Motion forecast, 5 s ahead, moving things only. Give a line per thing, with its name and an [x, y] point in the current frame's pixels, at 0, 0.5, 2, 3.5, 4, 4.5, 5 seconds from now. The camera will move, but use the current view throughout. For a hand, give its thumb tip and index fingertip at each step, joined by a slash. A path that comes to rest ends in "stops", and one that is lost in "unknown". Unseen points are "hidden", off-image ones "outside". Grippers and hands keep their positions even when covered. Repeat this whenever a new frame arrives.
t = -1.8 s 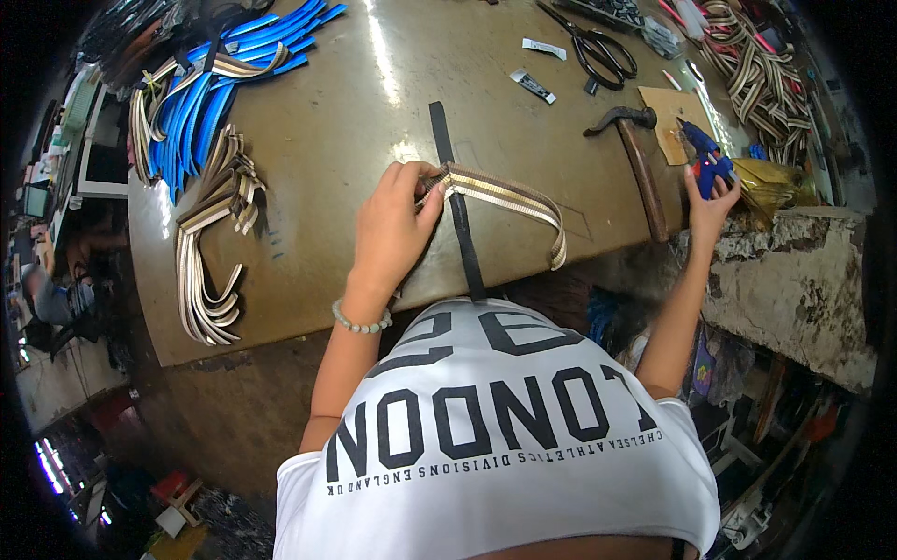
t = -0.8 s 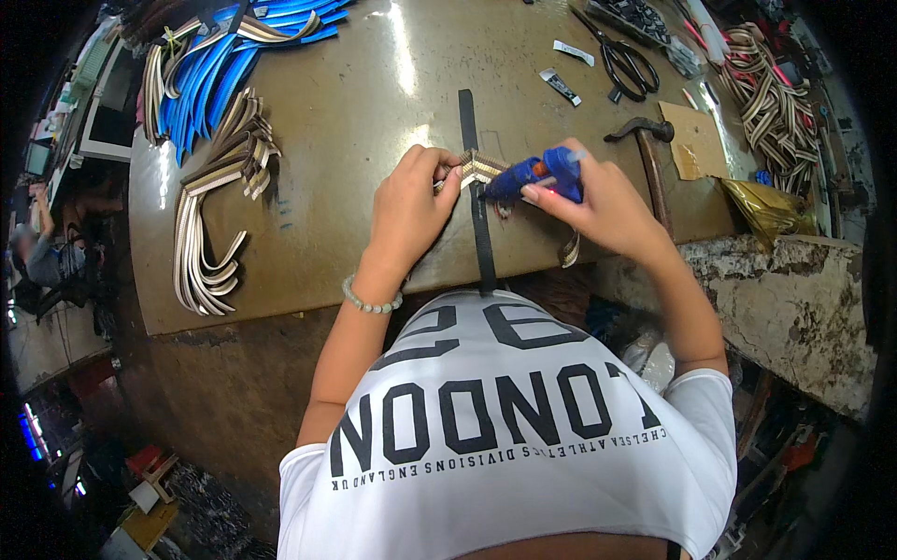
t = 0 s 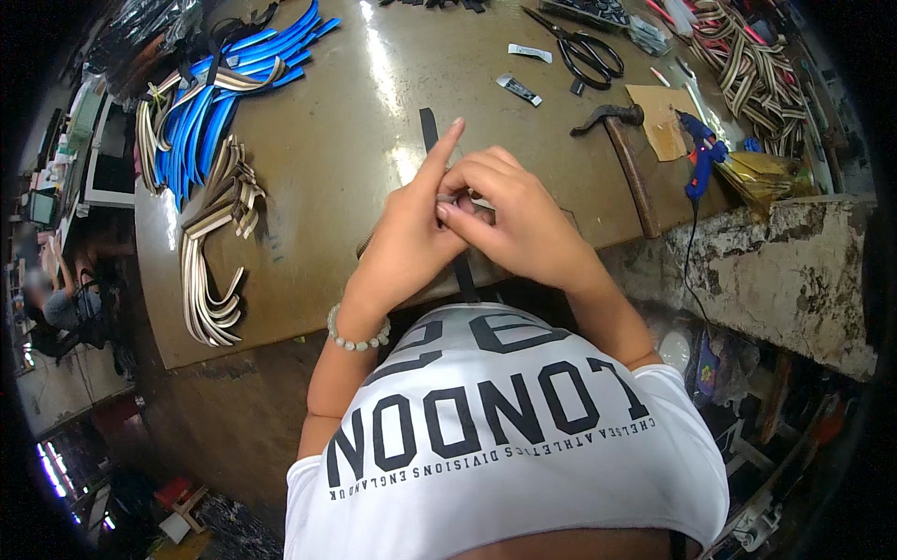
brown striped V-shaped strap: [455, 188] [468, 195] [468, 195] [443, 176] [438, 180] [439, 176] [465, 188]
black webbing strip: [430, 134] [430, 134] [430, 134] [430, 134] [430, 134] [455, 196] [440, 148]
black and white printed label: [455, 204] [452, 179] [549, 138] stops
white printed label: [520, 90] [520, 90] [458, 199] [449, 186] [445, 181] [448, 175] [454, 191]
left hand: [485, 217]/[456, 125] [440, 184]/[435, 169] [441, 210]/[441, 193] [439, 182]/[424, 195] [430, 215]/[421, 191] [435, 192]/[422, 189] [444, 190]/[427, 190]
right hand: [448, 221]/[448, 194] [475, 176]/[480, 167] [465, 210]/[448, 184] [448, 184]/[475, 195] [448, 185]/[471, 197] [450, 188]/[471, 192] [427, 143]/[424, 139]

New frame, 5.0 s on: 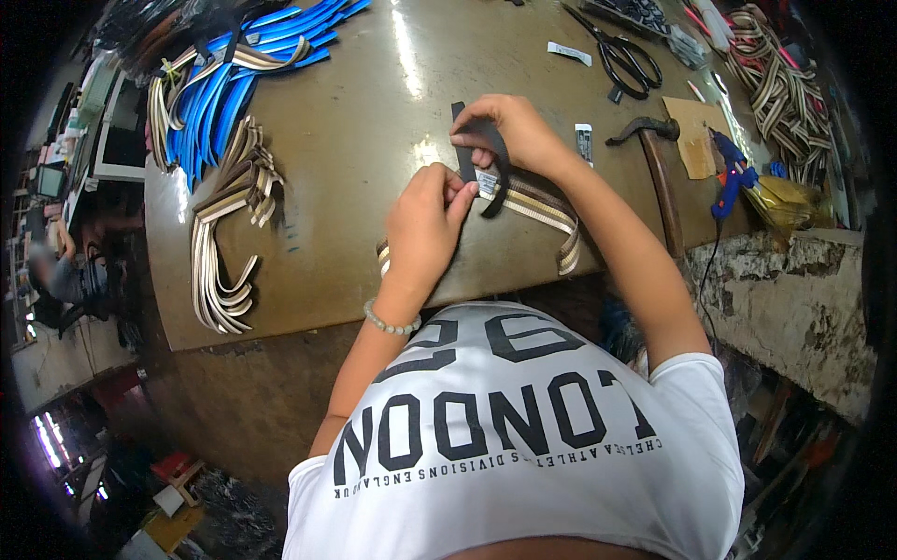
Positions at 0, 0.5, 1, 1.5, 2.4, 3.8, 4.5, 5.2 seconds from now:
claw hammer with wooden handle: [657, 174] [660, 159] [521, 184] [639, 143] [673, 164] [664, 169] stops
brown striped V-shaped strap: [493, 188] [481, 195] [468, 196] [480, 198] [450, 79] [224, 58] stops
black webbing strip: [474, 147] [473, 121] [475, 113] [475, 127] [447, 42] [219, 38] stops
black webbing strip: hidden hidden hidden hidden hidden hidden [513, 5] [471, 117]
white printed label: [486, 183] [486, 183] [486, 183] [487, 201] [439, 74] hidden hidden hidden
left hand: [473, 189]/[455, 187] [471, 203]/[473, 174] [406, 186]/[414, 153] [499, 211]/[459, 182] [387, 73]/[382, 63] unknown
right hand: [458, 138]/[455, 133] [657, 152]/[678, 151] [506, 200]/[531, 198] [639, 146]/[647, 158] [668, 165]/[688, 171] outside [505, 4]/outside [454, 190]/[462, 200]

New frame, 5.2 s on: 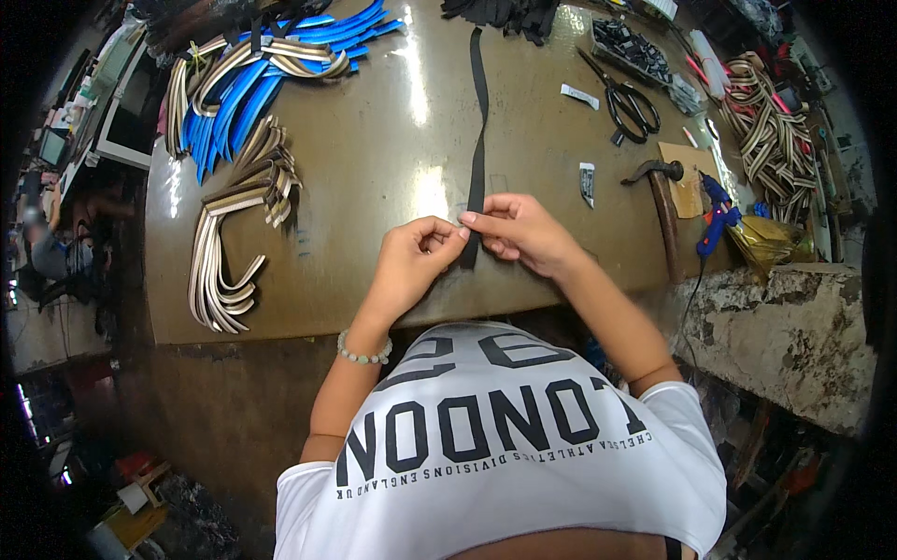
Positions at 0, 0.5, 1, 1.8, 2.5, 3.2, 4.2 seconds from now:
blue hot glue gun: [719, 211] [719, 211] [718, 211] [514, 188] [569, 161] [714, 200] [714, 200]
black webbing strip: [481, 147] [450, 180] [447, 184] [443, 193] [440, 193] [447, 189] [447, 189]
brown striped V-shaped strap: hidden hidden hidden hidden hidden [207, 211] [451, 200]
left hand: [465, 233]/[459, 243] [452, 288]/[444, 266] unknown
right hand: [467, 214]/[472, 224] [434, 78]/[442, 67] [712, 231]/[715, 253] [516, 206]/[532, 174] [584, 186]/[591, 154] [706, 220]/[697, 227] [471, 201]/[472, 187]

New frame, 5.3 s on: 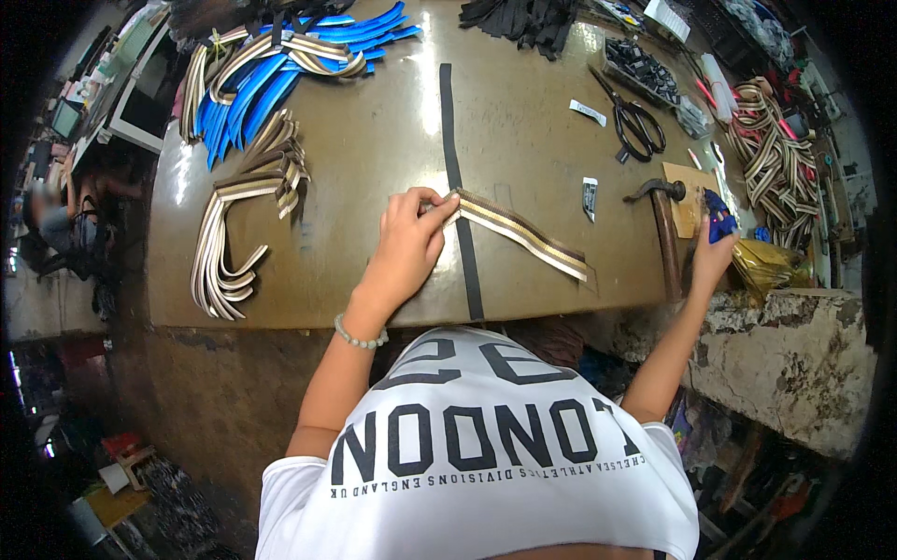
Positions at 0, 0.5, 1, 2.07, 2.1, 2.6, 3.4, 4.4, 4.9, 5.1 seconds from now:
blue hot glue gun: [719, 216] [520, 167] [517, 209] [713, 238] stops
brown striped V-shaped strap: [461, 204] [461, 203] [459, 202] [467, 222] [467, 222] [467, 222] [458, 211] [464, 216] stops
small black folded tag: [622, 155] [622, 155] [622, 155] [623, 156] [622, 156] [475, 276] [466, 226] [470, 217] stops
left hand: [439, 229]/[455, 200] [439, 222]/[443, 201] [439, 221]/[442, 201] [382, 291]/[402, 268] [385, 291]/[403, 269] [467, 285]/[465, 270] [451, 271]/[450, 227] [460, 230]/[438, 210] [459, 227]/[454, 198] [457, 226]/[455, 200]
right hand: [706, 211]/[727, 222] [513, 186]/[534, 160] [512, 229]/[532, 194] [616, 155]/[624, 154] [614, 155]/[622, 154] [484, 271]/[474, 268] [471, 216]/[477, 209] [459, 187]/[458, 178] [462, 169]/[461, 160] [501, 224]/[484, 200]

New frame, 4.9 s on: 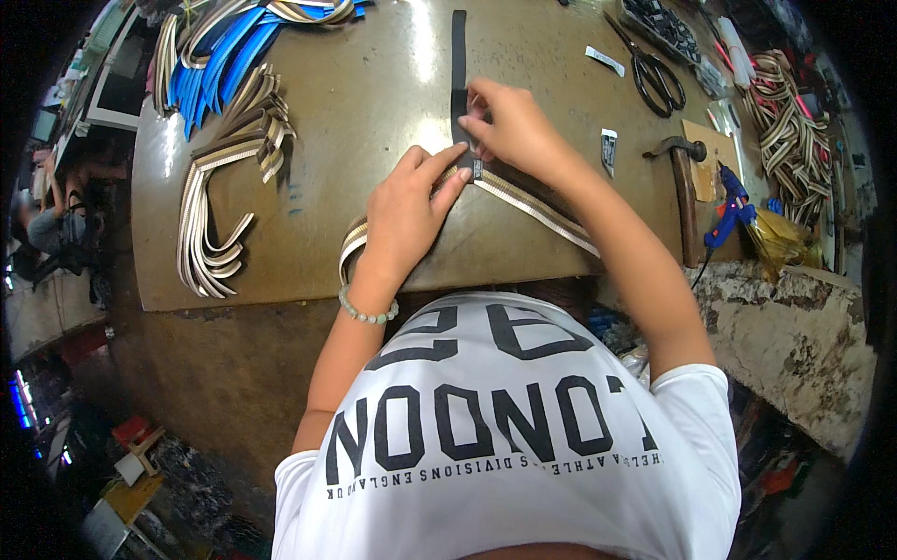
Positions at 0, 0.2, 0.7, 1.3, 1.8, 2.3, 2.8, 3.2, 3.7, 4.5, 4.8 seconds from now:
claw hammer with wooden handle: [684, 192] [684, 192] [684, 192] [684, 192] [511, 188] [654, 151] [671, 180] stops
black webbing strip: [460, 112] [459, 112] [460, 113] [460, 109] [457, 107] [469, 107] [527, 120] [522, 123] [486, 196] [492, 201] [492, 201]
brown striped V-shaped strap: [469, 168] [471, 169] [469, 170] [472, 170] [453, 168] [469, 174] [485, 162] [500, 190] [471, 166] [486, 172] [487, 172]
left hand: [466, 179]/[460, 148] [463, 178]/[461, 149] [466, 182]/[463, 151] [466, 179]/[466, 151] [409, 179]/[407, 159] [449, 190]/[434, 178] [502, 186]/[492, 200] [480, 185]/[470, 185] [465, 168]/[460, 156] [471, 170]/[480, 152] [464, 196]/[468, 181]
right hand: [467, 116]/[466, 106] [512, 176]/[494, 150] [515, 205]/[486, 174] [623, 157]/[643, 132] [496, 199]/[521, 204] [647, 164]/[656, 165] [480, 152]/[479, 164] [507, 173]/[488, 118] [492, 168]/[479, 145] [710, 218]/[717, 255] [726, 179]/[744, 190]

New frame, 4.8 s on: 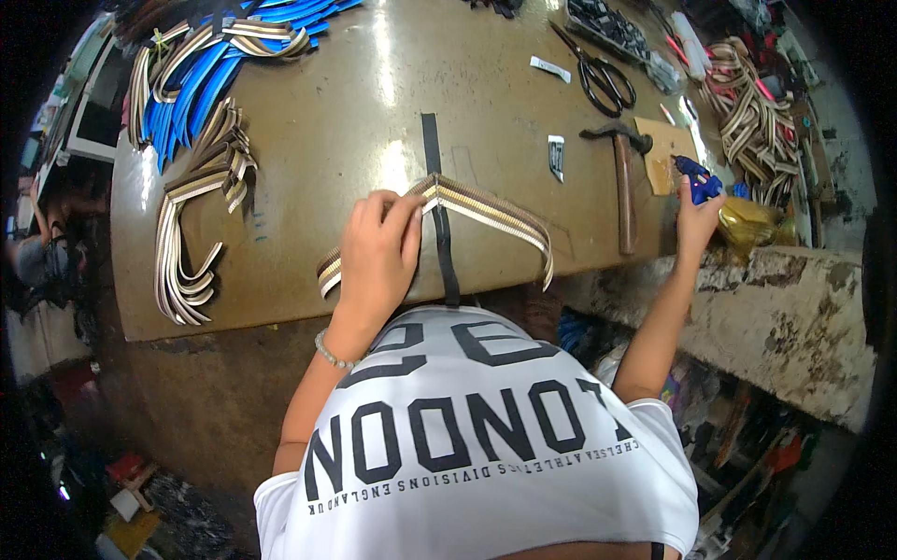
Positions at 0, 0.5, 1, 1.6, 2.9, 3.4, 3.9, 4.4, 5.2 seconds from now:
blue hot glue gun: [698, 182] [503, 151] [507, 220] [703, 190] [700, 197] stops
black and white printed label: [556, 157] [556, 157] [556, 157] [556, 157] [347, 217] [385, 252] [381, 257] [385, 241] [408, 209]
white printed label: hidden hidden hidden hidden [489, 206] [441, 241] [433, 238] [433, 217] [435, 191]
left hand: [416, 214]/[418, 199] [418, 216]/[424, 199] [417, 214]/[423, 197] [412, 213]/[408, 184] [362, 187]/[364, 175] [427, 241]/[425, 227] [424, 242]/[418, 232] [418, 220]/[407, 217] [426, 196]/[418, 190]
right hand: [684, 171]/[705, 179] [493, 171]/[517, 139] [502, 242]/[516, 204] [676, 189]/[680, 206] [482, 219]/[460, 210] [440, 229]/[427, 222] [443, 236]/[433, 226] [442, 210]/[440, 208] [444, 182]/[461, 171]

